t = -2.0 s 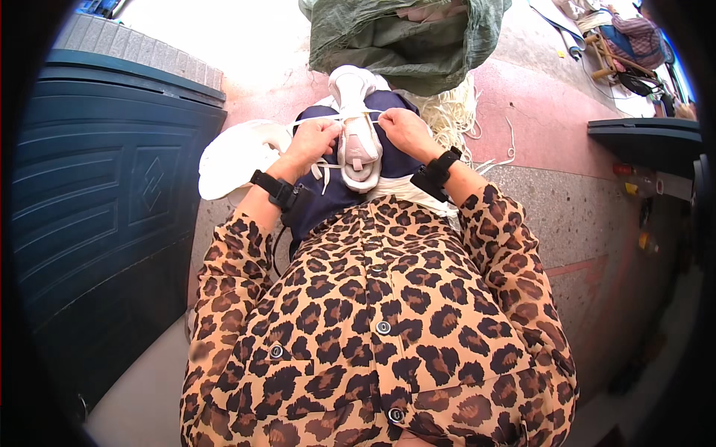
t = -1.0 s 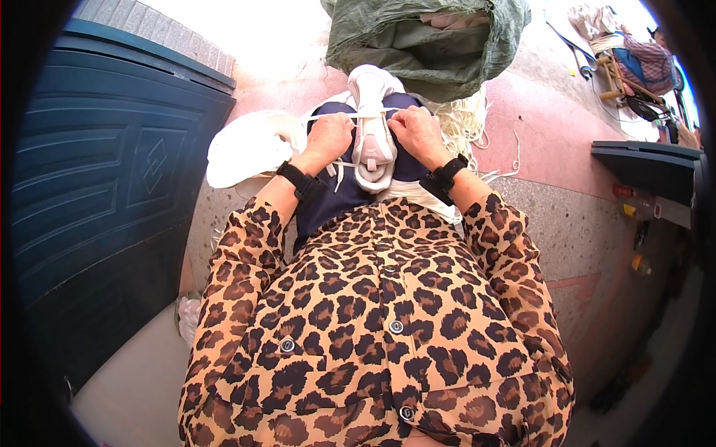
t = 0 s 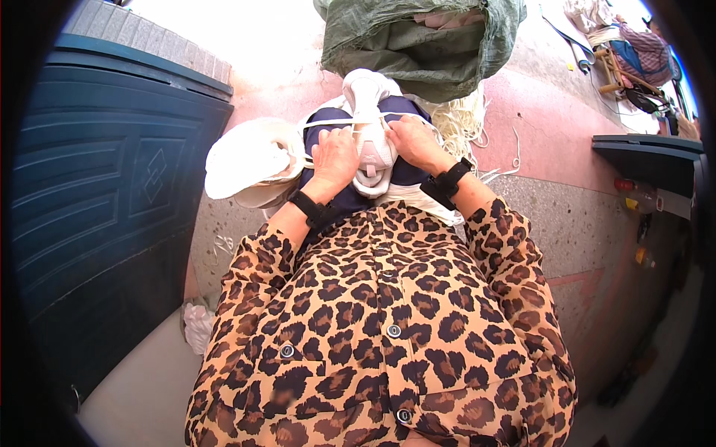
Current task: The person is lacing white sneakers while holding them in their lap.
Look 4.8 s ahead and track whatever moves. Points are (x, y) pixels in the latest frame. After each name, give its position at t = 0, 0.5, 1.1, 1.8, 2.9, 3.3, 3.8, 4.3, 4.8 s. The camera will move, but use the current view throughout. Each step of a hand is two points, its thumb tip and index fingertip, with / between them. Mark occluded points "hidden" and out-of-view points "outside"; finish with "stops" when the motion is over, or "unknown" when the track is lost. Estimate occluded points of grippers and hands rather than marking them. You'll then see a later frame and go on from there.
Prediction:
cream flat shoelace: (368, 118) (382, 116) (401, 117) (511, 111) (350, 118) (368, 125) (432, 136) (439, 133) (347, 128)
left hand: (356, 142)/(346, 139) (374, 132)/(371, 127) (392, 114)/(395, 97) (393, 111)/(393, 100) (346, 117)/(341, 104) (342, 113)/(338, 103) (357, 115)/(357, 109) (373, 135)/(370, 133) (145, 63)/(158, 63)

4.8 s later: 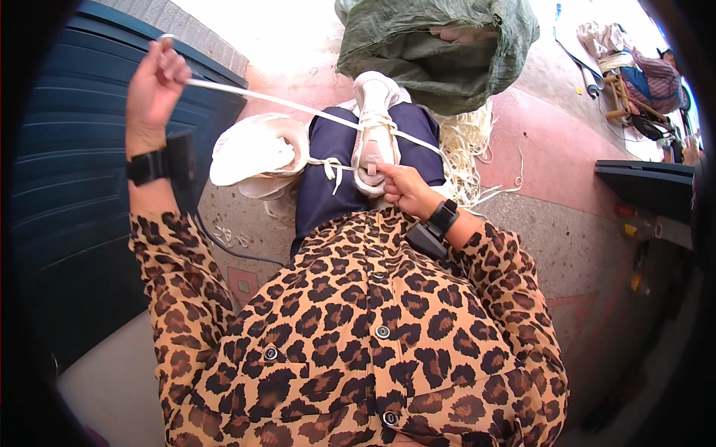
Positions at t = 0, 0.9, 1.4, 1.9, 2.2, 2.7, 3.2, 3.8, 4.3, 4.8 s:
cream flat shoelace: (352, 124) (380, 132) (383, 132) (374, 126) (396, 126) (379, 86) (363, 87) (369, 125) (377, 130) (372, 132)
left hand: (167, 42)/(179, 44) (368, 137)/(362, 138) (371, 133)/(370, 127) (373, 134)/(369, 120) (392, 122)/(388, 117) outside (324, 19)/(326, 16) (369, 135)/(366, 109) (171, 115)/(178, 113) (241, 94)/(238, 81)
right hand: (379, 165)/(382, 173) (390, 160)/(397, 172) (389, 160)/(394, 179) (388, 136)/(395, 139) (429, 94)/(431, 111) (393, 140)/(390, 140) (388, 139)/(384, 139) (375, 137)/(378, 135) (543, 109)/(537, 107) (479, 125)/(472, 124)

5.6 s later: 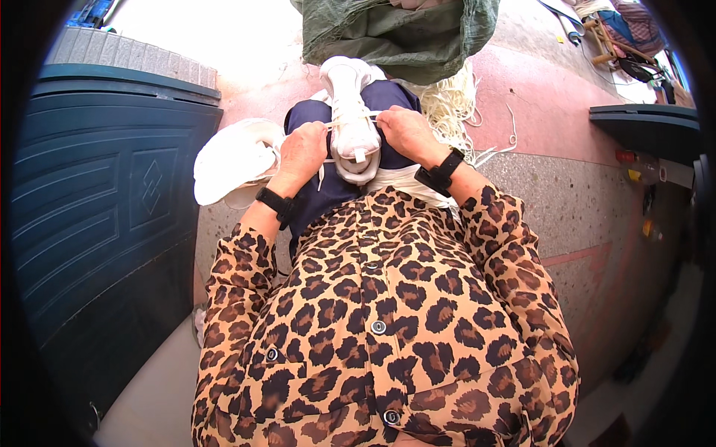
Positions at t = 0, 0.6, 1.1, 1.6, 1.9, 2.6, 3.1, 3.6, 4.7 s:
cream flat shoelace: (351, 117) (353, 116) (353, 117) (380, 111) (350, 106) (380, 116) (351, 117) (345, 114) (360, 115)
left hand: (324, 129)/(320, 133) (337, 132)/(326, 135) (333, 138)/(327, 132) (376, 108)/(381, 88) (366, 76)/(358, 60) (338, 111)/(333, 108) (329, 126)/(325, 122) (331, 126)/(327, 125) (354, 122)/(353, 116)
right hand: (384, 123)/(385, 124) (378, 127)/(386, 125) (382, 124)/(385, 122) (377, 127)/(379, 125) (370, 128)/(366, 127) (578, 54)/(562, 45) (351, 151)/(355, 151) (364, 121)/(358, 111) (372, 118)/(370, 105)

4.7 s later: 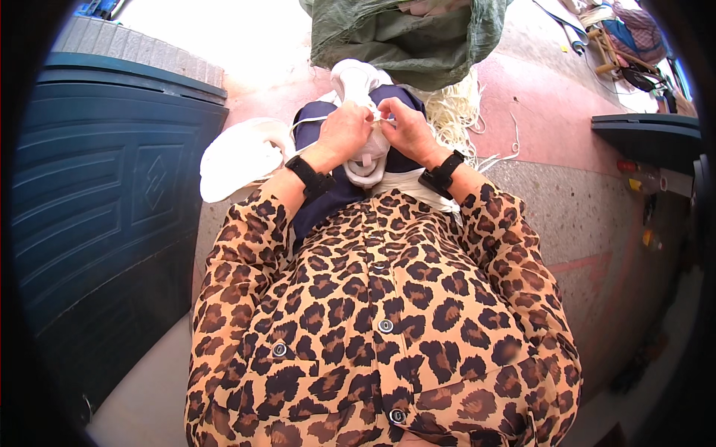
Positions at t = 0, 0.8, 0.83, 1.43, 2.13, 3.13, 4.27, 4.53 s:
cream flat shoelace: (373, 118) (367, 117) (365, 116) (361, 116) (350, 123) (351, 116) (360, 118) (361, 118)
left hand: (367, 125)/(366, 119) (361, 116)/(356, 112) (357, 115)/(351, 111) (345, 138)/(344, 137) (331, 133)/(330, 129) (333, 123)/(336, 120) (329, 138)/(331, 144) (329, 140)/(329, 143)
right hand: (385, 122)/(383, 109) (373, 116)/(371, 112) (373, 117)/(371, 112) (376, 121)/(372, 107) (360, 138)/(358, 140) (433, 39)/(429, 64) (397, 136)/(396, 137) (391, 131)/(390, 133)

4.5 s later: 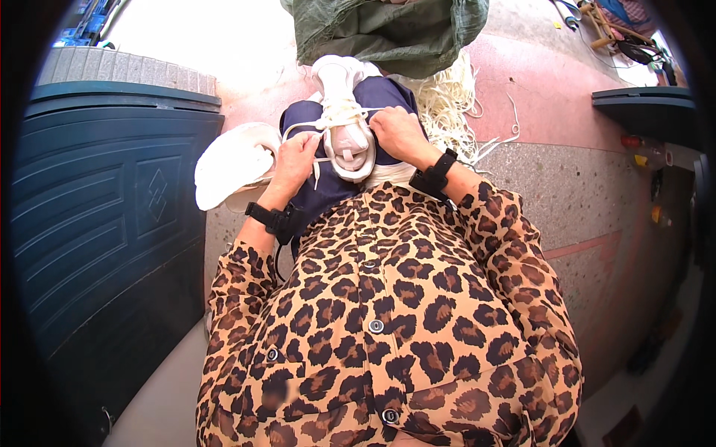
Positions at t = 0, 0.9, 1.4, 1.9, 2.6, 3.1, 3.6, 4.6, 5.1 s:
white sneaker upper: (346, 120) (342, 120) (340, 119) (343, 121) (323, 117) (323, 117) (323, 117) hidden hidden
white sneaker upper: (235, 162) (235, 162) (235, 162) (235, 162) (235, 162) (227, 171) (255, 123) (361, 93) (345, 105)
bundle of white sneaker uppers: hidden (248, 200) (248, 200) (248, 200) (248, 200) (248, 200) (239, 153) (238, 179) (238, 179)
left hand: (316, 141)/(318, 143) (326, 134)/(323, 138) (322, 140)/(319, 136) (327, 142)/(326, 139) (261, 105)/(252, 96) (192, 188)/(190, 172) (265, 145)/(270, 142) (353, 161)/(351, 140) (327, 161)/(324, 139)
right hand: (378, 126)/(378, 127) (376, 130)/(385, 128) (382, 130)/(374, 126) (380, 128)/(378, 128) (381, 61)/(388, 41) (308, 146)/(306, 134) (269, 150)/(283, 145) (394, 77)/(377, 72) (389, 108)/(374, 118)

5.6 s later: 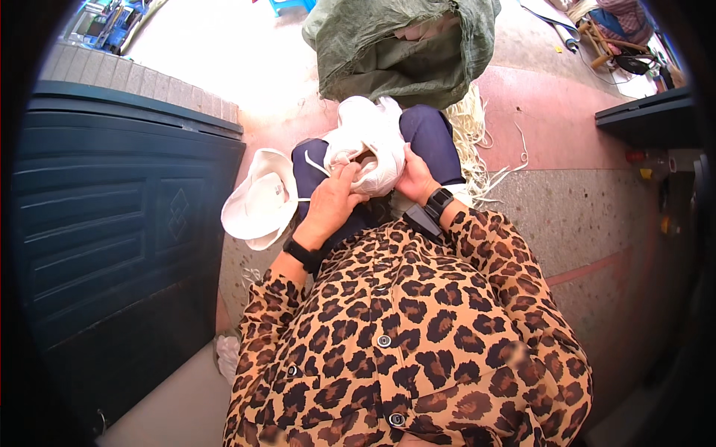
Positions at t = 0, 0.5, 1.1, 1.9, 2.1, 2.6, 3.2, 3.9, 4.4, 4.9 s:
white sneaker upper: (366, 145) (361, 143) (363, 151) (362, 160) (361, 159) (368, 157) stops
cream flat shoelace: hidden hidden hidden hidden hidden hidden (421, 202) (402, 154) (375, 133) (373, 135)
left hand: (364, 198)/(360, 162) (371, 195)/(392, 178) (373, 204)/(376, 195) (365, 200)/(367, 184) (363, 180)/(351, 168) (379, 227)/(381, 219) (398, 200)/(399, 199) (364, 141)/(356, 136) stops
right hand: (406, 142)/(383, 142) (395, 154)/(397, 146) (392, 159)/(396, 156) (364, 147)/(361, 143) (363, 148)/(361, 145) (402, 111)/(404, 113) (432, 207)/(426, 201) (409, 157)/(403, 151) (377, 133)/(382, 137) (375, 133)/(376, 140)

